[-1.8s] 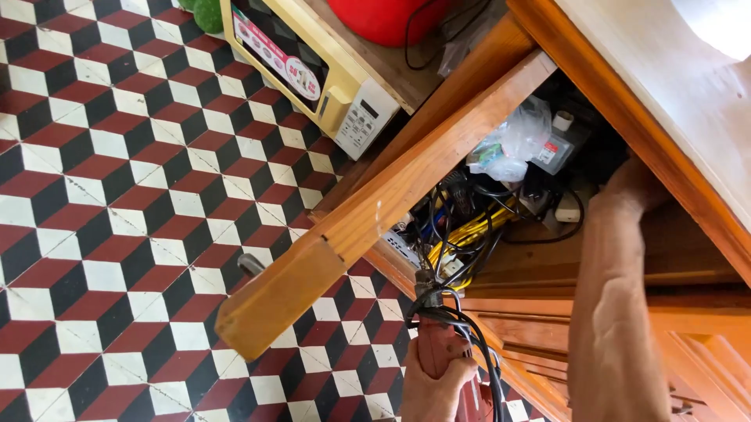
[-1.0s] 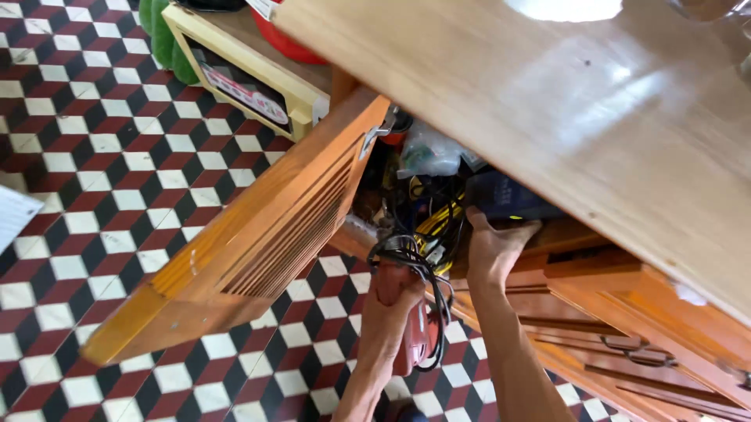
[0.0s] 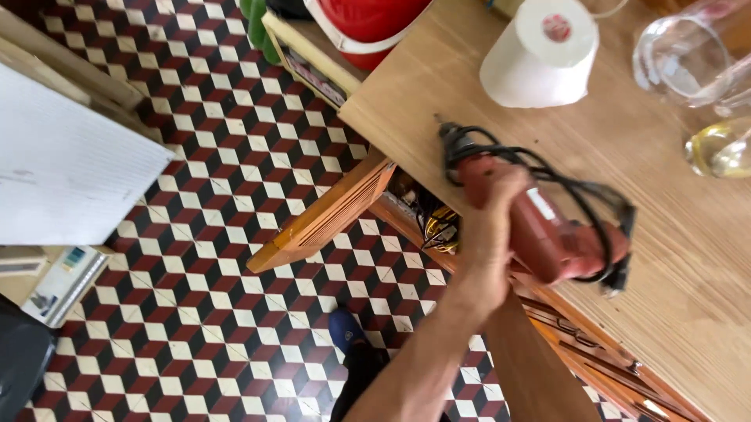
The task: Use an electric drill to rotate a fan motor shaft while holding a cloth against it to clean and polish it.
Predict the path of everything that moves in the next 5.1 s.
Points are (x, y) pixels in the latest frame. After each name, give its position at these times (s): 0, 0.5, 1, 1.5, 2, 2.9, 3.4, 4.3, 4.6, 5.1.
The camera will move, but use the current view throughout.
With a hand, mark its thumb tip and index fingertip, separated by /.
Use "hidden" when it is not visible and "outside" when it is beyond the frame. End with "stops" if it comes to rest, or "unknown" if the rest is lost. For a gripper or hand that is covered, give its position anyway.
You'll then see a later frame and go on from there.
red corded electric drill: (528, 223) (538, 204) stops
black power adapter with cables: (502, 220) (501, 228) (471, 229) (436, 229) (437, 230) (410, 264) (412, 269) (413, 283) (390, 273) (394, 269)
translucent white plastic bag: (426, 169) (426, 169) (426, 169) (426, 169) (426, 169) (426, 169) (426, 169) (455, 187) (467, 200) (463, 208)
left hand: (516, 180)/(508, 172) (480, 264)/(481, 246) (473, 238)/(456, 221) (441, 255)/(420, 230) (445, 259)/(420, 235) (415, 302)/(390, 275) (423, 306)/(398, 280) (425, 323)/(394, 289) (401, 309)/(372, 276) (405, 302)/(374, 271)
right hand: (505, 236)/(512, 235) (487, 244)/(507, 243) (488, 265)/(506, 245) (494, 182)/(509, 170) (529, 171)/(547, 155) (545, 170)/(546, 159) (516, 164)/(524, 165) (531, 179)/(526, 175) (520, 187)/(533, 180) (495, 191)/(517, 180)

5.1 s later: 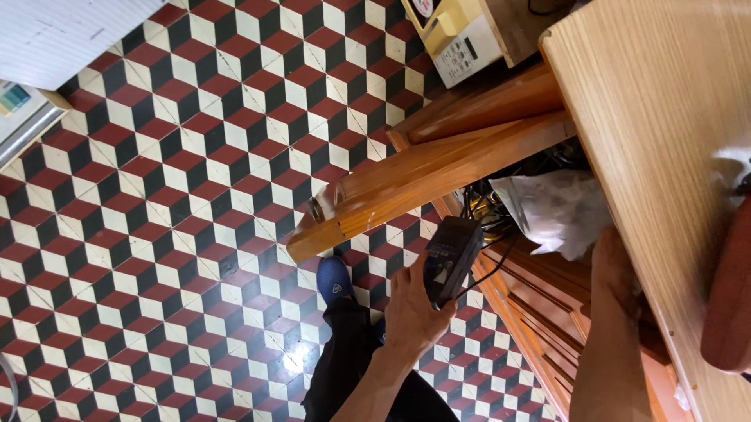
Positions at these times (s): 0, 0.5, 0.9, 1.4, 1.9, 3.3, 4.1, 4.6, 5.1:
black power adapter with cables: (449, 260) (449, 281) (450, 289) (477, 352) (528, 323) outside outside outside outside
left hand: (453, 306)/(421, 252) (451, 326)/(416, 274) (455, 340)/(415, 289) outside/(442, 353) (529, 242)/(513, 227) (487, 332)/(493, 331) outside outside outside
right hand: (604, 202)/(632, 196) (591, 199)/(622, 196) (589, 219)/(619, 218) (525, 232)/(507, 237) (572, 289)/(553, 296) outside outside outside outside

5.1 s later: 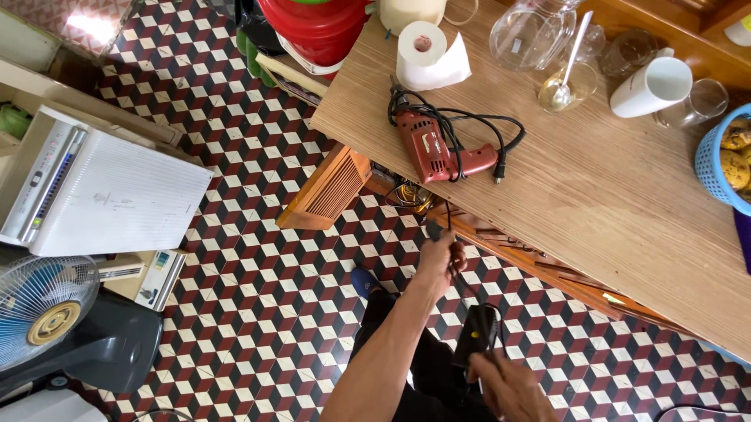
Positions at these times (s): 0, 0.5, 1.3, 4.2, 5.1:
black power adapter with cables: (475, 338) (528, 331) (416, 315) (425, 317) (477, 329)
louvered wooden cabinet door: (329, 190) (329, 190) (329, 190) (380, 198) (410, 196)
left hand: (451, 236)/(462, 241) (524, 352)/(510, 332) (372, 256)/(373, 255) (413, 236)/(403, 224) (456, 125)/(426, 148)
right hand: (485, 361)/(479, 377) (552, 354)/(513, 349) (483, 334)/(468, 337) (474, 338)/(472, 332) outside/(535, 398)

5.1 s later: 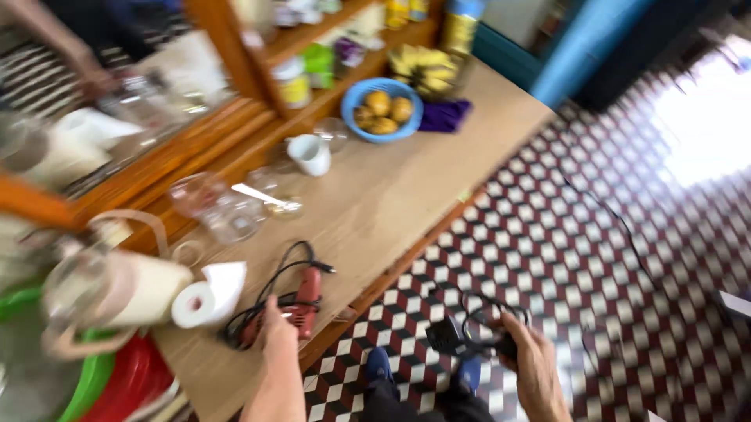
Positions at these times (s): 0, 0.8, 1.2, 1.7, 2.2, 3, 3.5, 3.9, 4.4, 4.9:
red corded electric drill: (293, 314) (325, 307) (435, 318) (454, 250) (462, 190) (595, 134) outside outside outside outside
black power adapter with cables: (447, 336) (612, 409) (663, 337) (488, 108) (460, 136) (462, 127) (462, 127) hidden hidden hidden
left hand: (272, 294)/(281, 323) (301, 292)/(312, 295) (423, 306)/(423, 312) (453, 238)/(442, 233) (475, 191)/(457, 185) (621, 130)/(592, 130) outside/(742, 184) outside outside outside
right hand: (513, 319)/(494, 329) (743, 401)/(711, 398) outside/(744, 266) (597, 8)/(572, 31) (504, 28)/(516, 55) (631, 131)/(622, 139) outside outside outside outside

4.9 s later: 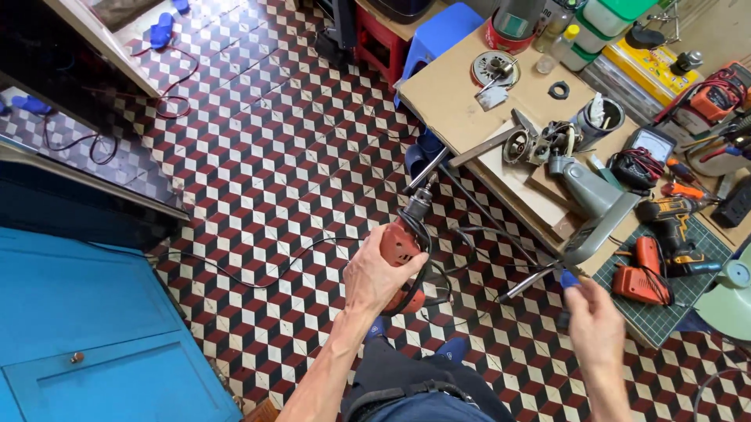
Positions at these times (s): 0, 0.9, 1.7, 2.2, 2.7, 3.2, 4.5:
red corded electric drill: (402, 252) (432, 249) (432, 263) (389, 251) (452, 248) (630, 249) outside
left hand: (426, 258)/(397, 229) (452, 271)/(428, 228) (459, 285)/(438, 234) (419, 235)/(378, 220) (480, 218)/(440, 209) (501, 323)/(483, 322) (700, 385)/(662, 371)
right hand: (573, 284)/(582, 272) (561, 209)/(550, 204) (499, 231)/(485, 227) (542, 314)/(566, 276) (459, 301)/(479, 251) (613, 275)/(594, 270) outside

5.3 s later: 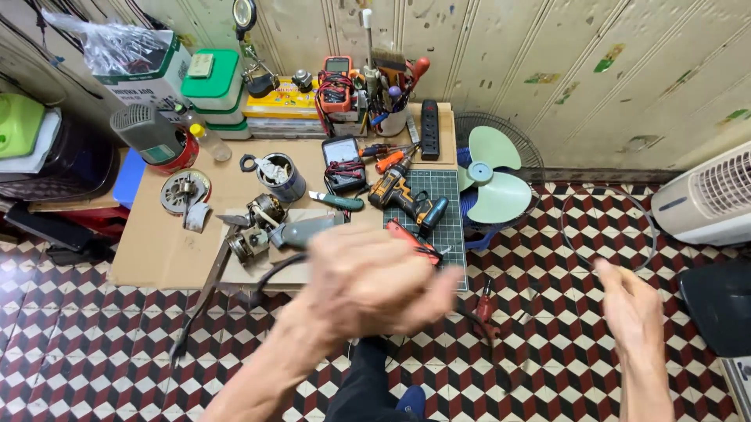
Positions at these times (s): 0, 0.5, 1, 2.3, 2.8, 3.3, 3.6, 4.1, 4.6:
left hand: (455, 270)/(396, 292) (523, 294)/(514, 285) (518, 308)/(506, 316) (419, 196)/(409, 200) (408, 198)/(398, 204) (427, 188)/(416, 190) (466, 183)/(453, 174) (466, 183)/(475, 190) (469, 139)/(479, 154)
right hand: (594, 263)/(582, 271) (542, 63)/(533, 66) (580, 26)/(588, 9) (438, 145)/(441, 143) (436, 145)/(440, 144) (431, 146)/(438, 145) (468, 190)/(471, 201) (478, 157)/(470, 163) (532, 333)/(522, 344)

